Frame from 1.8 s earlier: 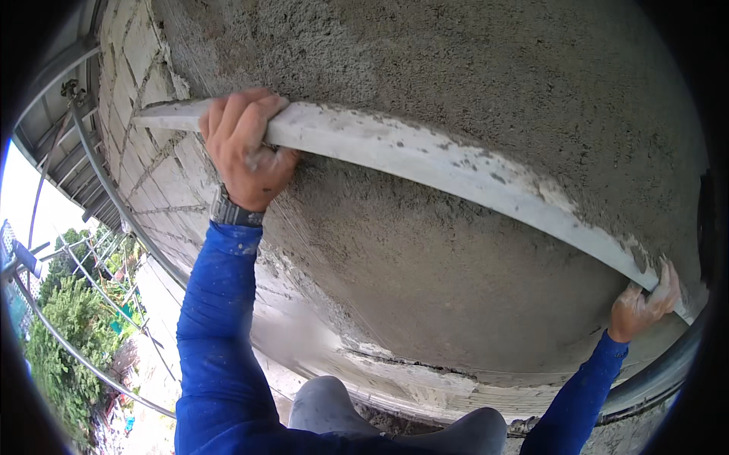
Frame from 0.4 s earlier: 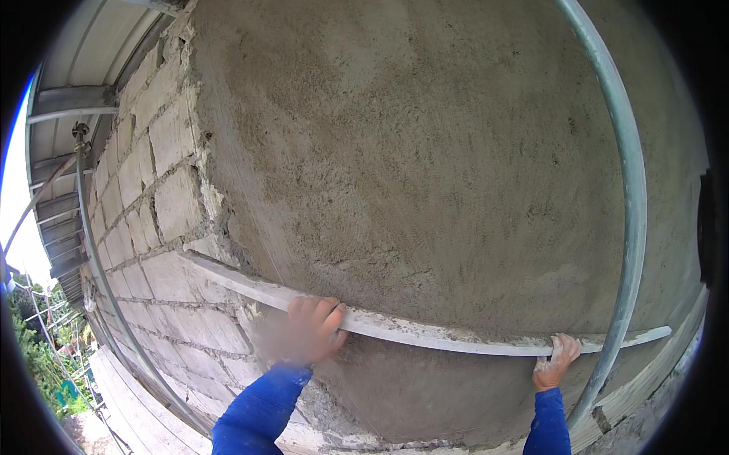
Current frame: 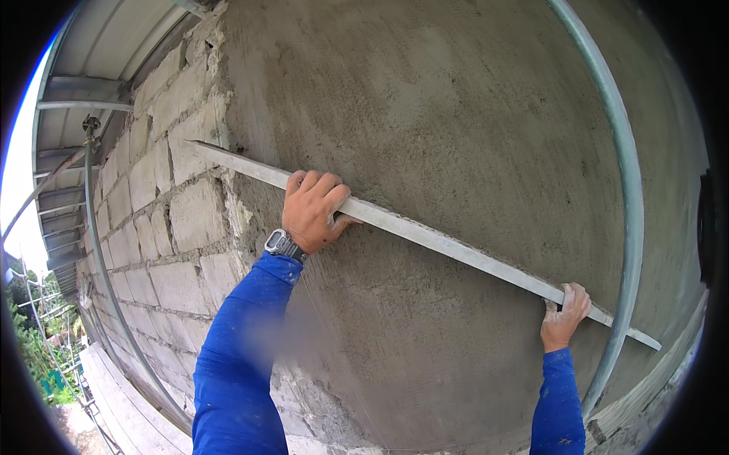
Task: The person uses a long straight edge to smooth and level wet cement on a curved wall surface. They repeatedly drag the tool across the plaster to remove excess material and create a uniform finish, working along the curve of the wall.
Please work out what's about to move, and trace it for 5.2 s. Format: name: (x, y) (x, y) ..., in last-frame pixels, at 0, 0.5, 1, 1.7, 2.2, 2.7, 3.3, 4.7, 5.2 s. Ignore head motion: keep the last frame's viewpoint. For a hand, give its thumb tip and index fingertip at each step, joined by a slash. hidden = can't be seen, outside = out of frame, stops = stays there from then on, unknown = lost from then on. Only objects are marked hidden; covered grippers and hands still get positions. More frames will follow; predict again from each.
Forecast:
long aluminum straight edge: (456, 248) (418, 64) (435, 100) (441, 63) (444, 74) (436, 146) (424, 134) (469, 145) (448, 215)
left hand: (349, 217)/(343, 193) (332, 39)/(322, 20) (358, 62)/(362, 38) (366, 19)/(365, 2) (367, 29)/(371, 9) (399, 82)/(406, 62) (370, 86)/(381, 59) (347, 99)/(339, 83) (353, 143)/(356, 116)
right hand: (551, 296)/(568, 284) (541, 146)/(564, 141) (579, 189)/(592, 174) (578, 160)/(593, 157) (577, 183)/(586, 169) (591, 243)/(600, 230) (582, 231)/(593, 220) (591, 226)/(583, 197) (578, 298)/(583, 263)

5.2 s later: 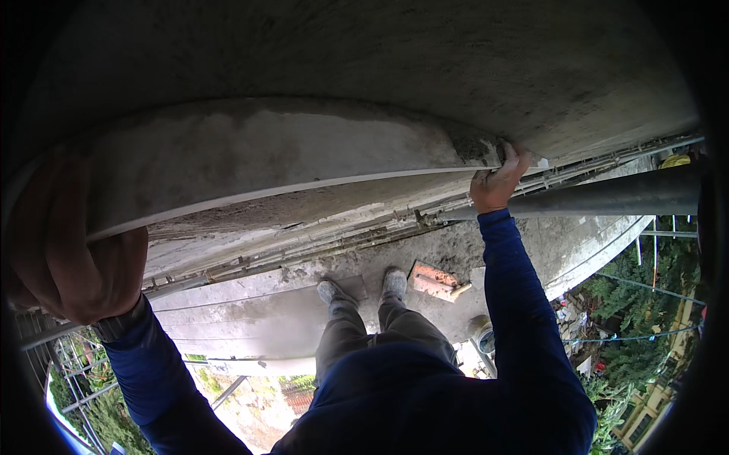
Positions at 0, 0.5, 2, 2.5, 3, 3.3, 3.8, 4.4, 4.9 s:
long aluminum straight edge: (330, 142) (318, 145) (39, 202) (19, 265) hidden hidden (98, 229) (383, 234) (587, 70)
left hand: (116, 171)/(73, 155) (138, 192)/(108, 154) unknown
right hand: (487, 170)/(507, 143) (483, 171)/(506, 148) (183, 243)/(162, 216) (89, 288)/(60, 275) unknown

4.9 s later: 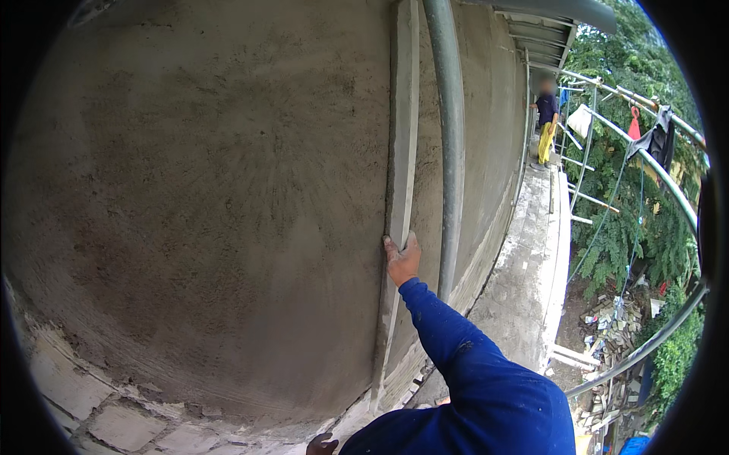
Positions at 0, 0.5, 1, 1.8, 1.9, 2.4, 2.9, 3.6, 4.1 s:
long aluminum straight edge: (399, 216) (445, 198) (444, 195) (447, 163) (447, 165) (440, 158) (438, 197) (446, 166) (434, 168)
left hand: (334, 446)/(328, 437) (333, 417)/(330, 410) (332, 402)/(330, 396) (327, 408)/(328, 404) (326, 412)/(326, 408) (306, 454)/(303, 451) (183, 454)/(179, 454) (179, 382)/(149, 375) (178, 379)/(145, 374)
right hand: (388, 239)/(398, 238) (427, 218)/(439, 217) (427, 219)/(438, 214) (438, 157)/(449, 163) (439, 158)/(451, 163) (432, 156)/(443, 167) (423, 215)/(445, 215) (435, 160)/(449, 165) (426, 169)/(443, 175)

